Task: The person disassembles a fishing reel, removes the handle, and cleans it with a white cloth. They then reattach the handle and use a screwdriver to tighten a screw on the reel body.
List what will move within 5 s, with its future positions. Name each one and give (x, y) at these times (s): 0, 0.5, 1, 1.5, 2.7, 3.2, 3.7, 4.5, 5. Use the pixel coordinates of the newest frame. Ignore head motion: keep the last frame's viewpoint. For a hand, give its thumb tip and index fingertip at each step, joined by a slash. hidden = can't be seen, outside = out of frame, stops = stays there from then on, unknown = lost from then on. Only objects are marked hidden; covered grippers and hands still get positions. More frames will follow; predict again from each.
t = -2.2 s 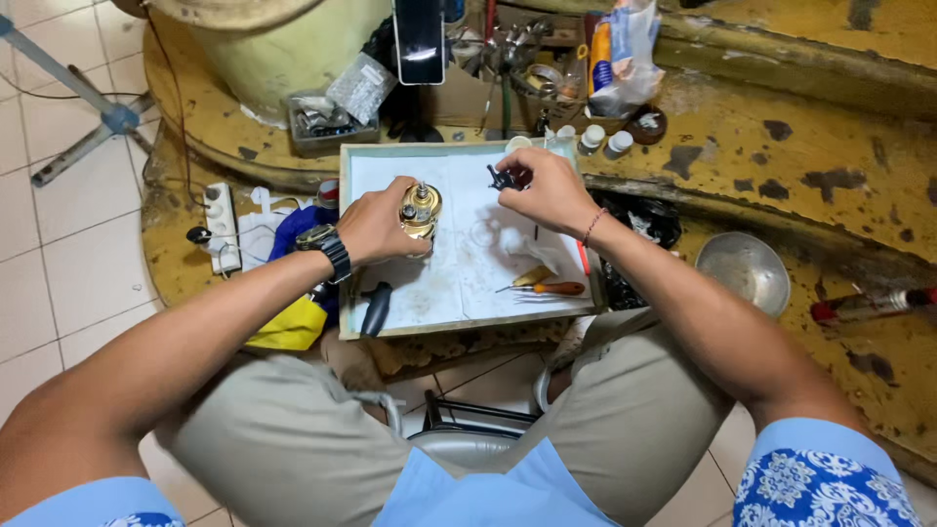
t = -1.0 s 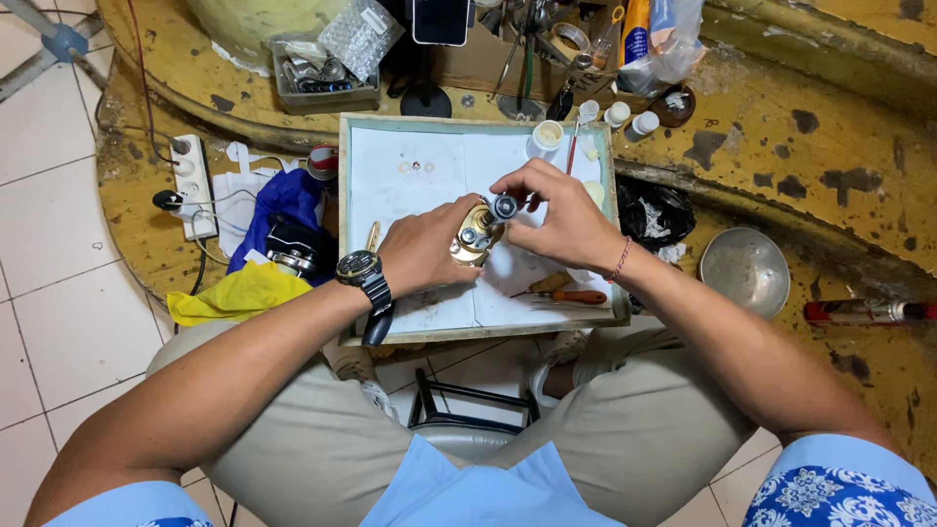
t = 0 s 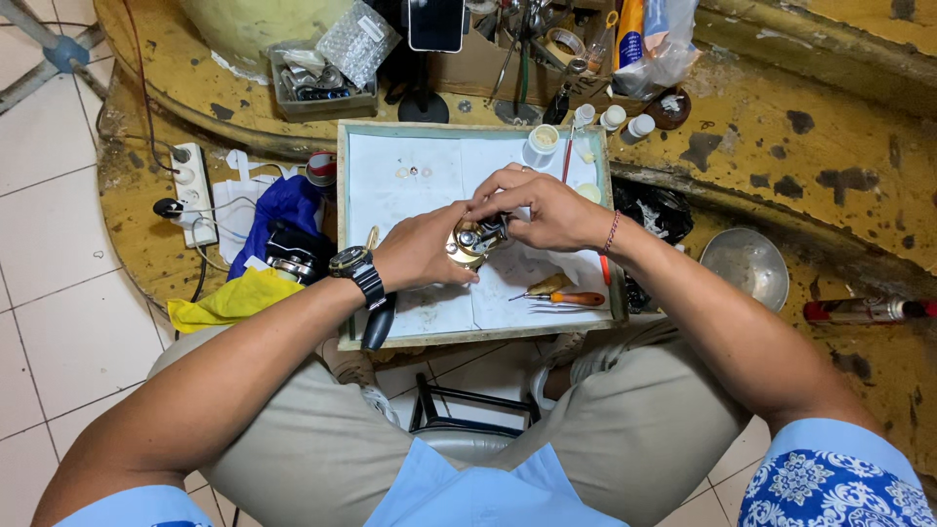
small thin washer: (426, 171) (426, 171) hidden hidden (512, 179) (525, 180) (516, 195) (497, 213) (493, 216)
left hand: (473, 279)/(474, 207) (479, 285)/(479, 205) (422, 175)/(418, 175) (427, 173)/(421, 174) (506, 170)/(511, 172) (517, 187)/(517, 167) (514, 196)/(511, 165) (482, 262)/(473, 200) (480, 270)/(475, 207)
right hand: (510, 223)/(471, 220) (495, 218)/(494, 215) (494, 220)/(497, 218) (510, 198)/(503, 191) (509, 184)/(511, 160) (525, 189)/(526, 195) (516, 197)/(516, 188) (502, 214)/(497, 209) (500, 217)/(495, 210)

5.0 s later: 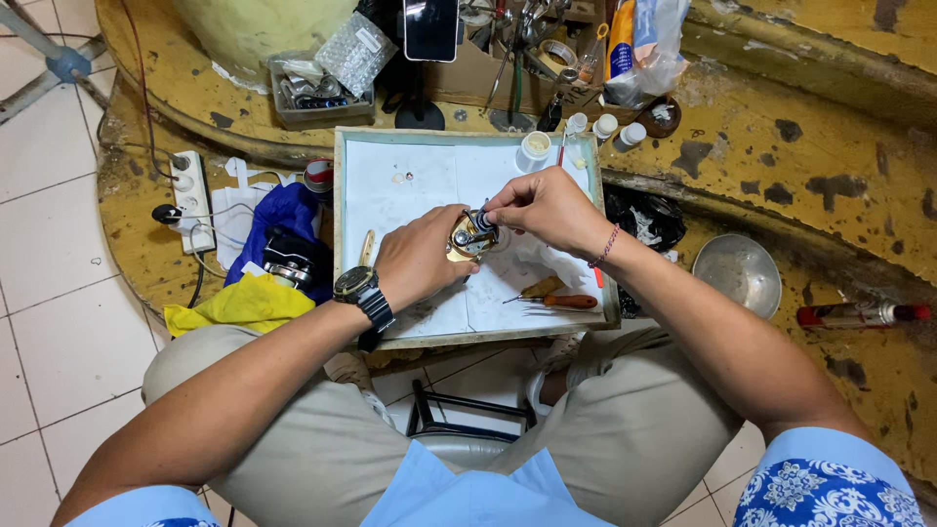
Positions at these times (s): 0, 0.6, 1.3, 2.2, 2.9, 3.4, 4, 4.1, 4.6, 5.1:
left hand: (472, 271)/(468, 210) (470, 276)/(464, 213) (479, 248)/(461, 200) (479, 270)/(469, 217) (476, 275)/(468, 199) (481, 280)/(458, 211) (483, 284)/(462, 194) (482, 282)/(463, 192) (479, 279)/(485, 185) (478, 275)/(485, 181)
right hand: (492, 219)/(487, 213) (493, 214)/(487, 215) (505, 220)/(500, 221) (506, 217)/(507, 217) (492, 217)/(501, 209) (489, 215)/(503, 228) (476, 222)/(489, 236) (476, 223)/(488, 237) (492, 214)/(504, 225) (494, 217)/(505, 228)

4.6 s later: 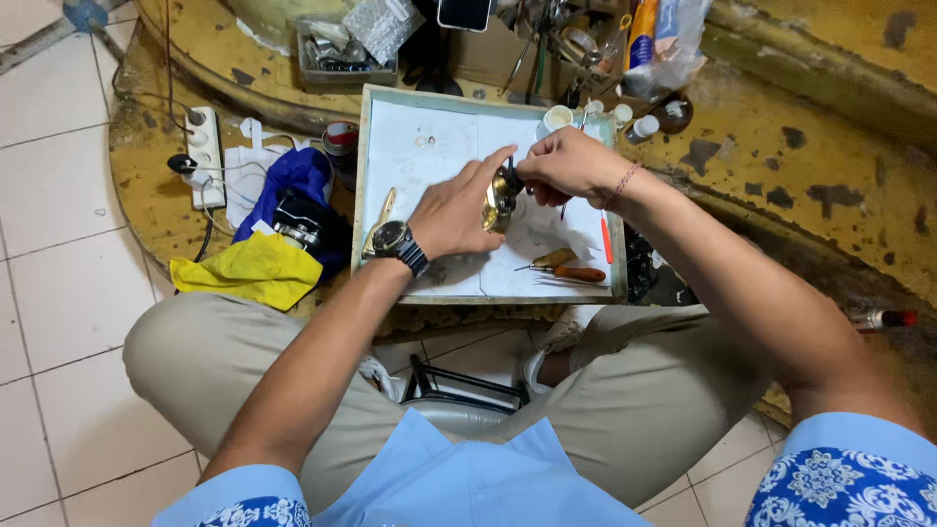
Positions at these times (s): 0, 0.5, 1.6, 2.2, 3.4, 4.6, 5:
gold fishing reel body: (498, 205) (501, 199) (501, 203) (502, 204) (495, 202) (486, 204) (474, 204)
left hand: (496, 238)/(511, 145) (495, 236)/(510, 142) (504, 236)/(511, 171) (504, 237)/(512, 175) (516, 247)/(502, 163) (500, 222)/(485, 179) (472, 201)/(474, 184)
right hand: (515, 175)/(525, 187) (516, 179)/(526, 190) (514, 177)/(526, 187) (515, 182)/(528, 196) (509, 182)/(517, 194) (491, 178)/(499, 193) (478, 175)/(486, 194)

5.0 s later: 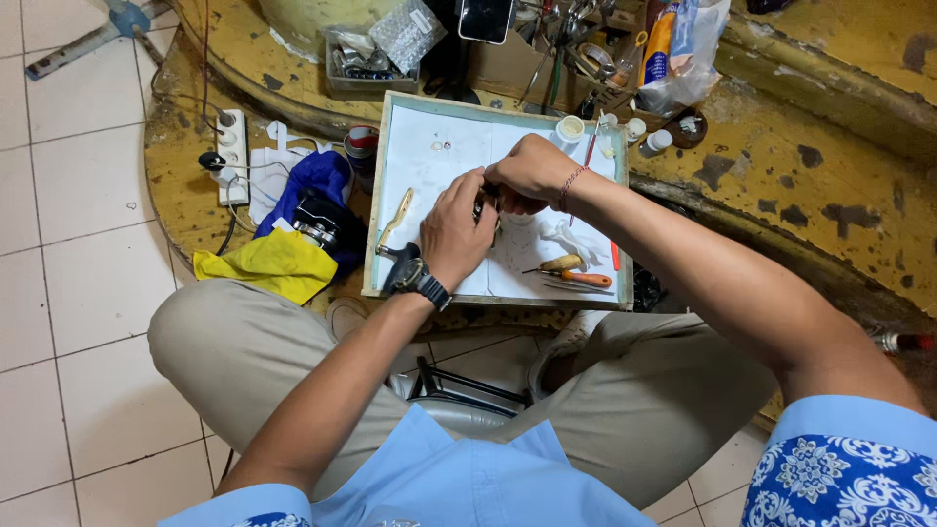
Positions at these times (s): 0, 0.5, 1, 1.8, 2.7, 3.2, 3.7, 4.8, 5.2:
gold fishing reel body: (485, 205) (476, 211) (477, 214) (482, 209) (484, 213) (484, 217) (487, 216) (500, 225) (502, 222)
black star drag wheel: hidden (493, 191) (494, 199) hidden (490, 202) (498, 203) (500, 203) (516, 214) (520, 212)
left hand: (483, 202)/(486, 186) (489, 201)/(486, 188) (491, 210)/(486, 195) (510, 224)/(475, 180) (503, 203)/(494, 191) (506, 206)/(495, 193) (513, 240)/(475, 194) (523, 220)/(520, 202) (521, 220)/(517, 205)
right hand: (490, 178)/(497, 197) (503, 181)/(506, 204) (513, 192)/(510, 188) (499, 186)/(510, 191) (502, 192)/(507, 202) (513, 188)/(507, 195) (509, 194)/(513, 196) (532, 212)/(533, 217) (538, 208)/(525, 202)

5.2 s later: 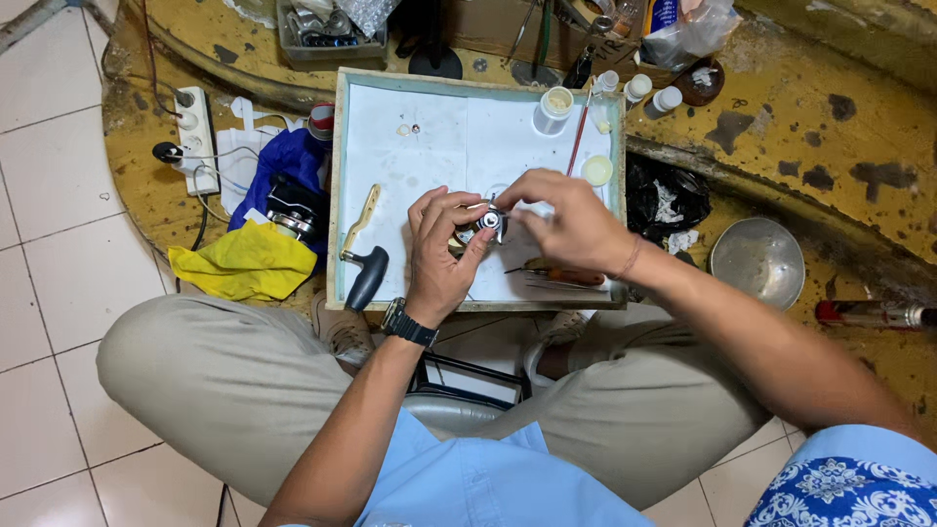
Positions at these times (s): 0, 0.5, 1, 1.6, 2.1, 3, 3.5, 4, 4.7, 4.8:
gold fishing reel body: (471, 231) (472, 231) (453, 255) (461, 240) (484, 244) (488, 239) (471, 236) stops
gold reel handle with black knob: (362, 250) (362, 250) (362, 251) (362, 180) (576, 123) (547, 115) (527, 149) (524, 207) (476, 165) (483, 173)
white cloth: (557, 237) (557, 237) (557, 237) (557, 237) (557, 237) (557, 237) (557, 237) (557, 237) (555, 203) (542, 205)
left hand: (493, 228)/(487, 211) (497, 230)/(488, 215) (482, 224)/(478, 218) (496, 226)/(486, 210) (504, 227)/(499, 212) (514, 233)/(485, 195) (494, 159)/(506, 130) (524, 197)/(521, 204) (494, 183)/(511, 165) (497, 185)/(513, 154)
right hand: (512, 212)/(496, 208) (523, 166)/(521, 159) (371, 199)/(374, 197) (389, 139)/(386, 141) (587, 158)/(600, 162) (574, 167)/(577, 168) (566, 164)/(572, 174) (560, 137)/(566, 153) (549, 176)/(536, 160) (534, 167)/(529, 154)

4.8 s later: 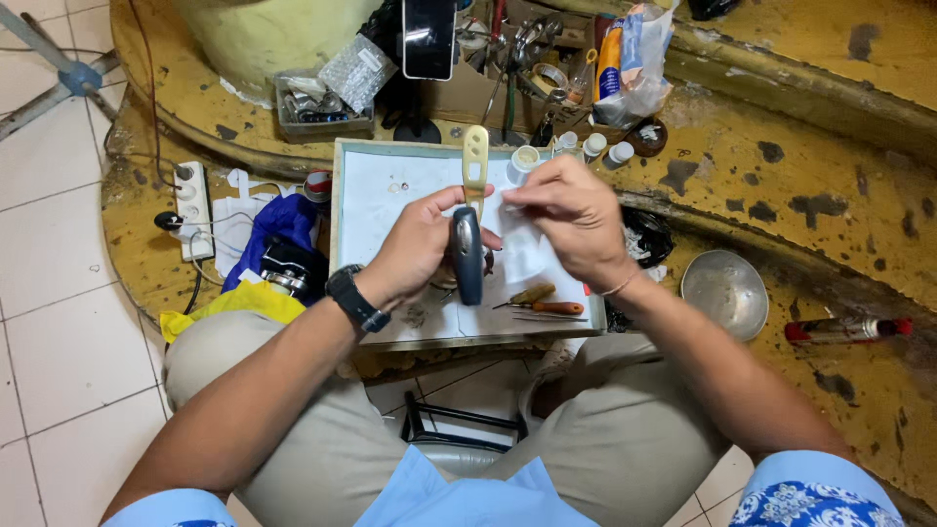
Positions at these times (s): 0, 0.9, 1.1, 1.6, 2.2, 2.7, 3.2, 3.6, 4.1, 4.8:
gold reel handle with black knob: (470, 212) (483, 259) (498, 234) (454, 163) (454, 201) (456, 185) (456, 170) (456, 182) (381, 156) (434, 209)
white cloth: (523, 234) (512, 191) (536, 165) (555, 188) (490, 198) (500, 205) (526, 144) (491, 164) (514, 178) (508, 211)
left hand: (482, 221)/(494, 196) (499, 231)/(512, 219) (492, 218)/(509, 210) (455, 179)/(424, 110) (463, 205)/(469, 176) (449, 199)/(452, 175) (447, 193)/(444, 176) (462, 196)/(454, 168) (365, 143)/(391, 173) (409, 171)/(415, 182)
right hand: (513, 205)/(508, 193) (496, 175)/(505, 159) (526, 134)/(531, 127) (548, 142)/(550, 138) (490, 167)/(493, 160) (487, 188)/(490, 181) (525, 119)/(523, 114) (486, 153)/(494, 144) (515, 170)/(498, 171) (473, 215)/(470, 185)

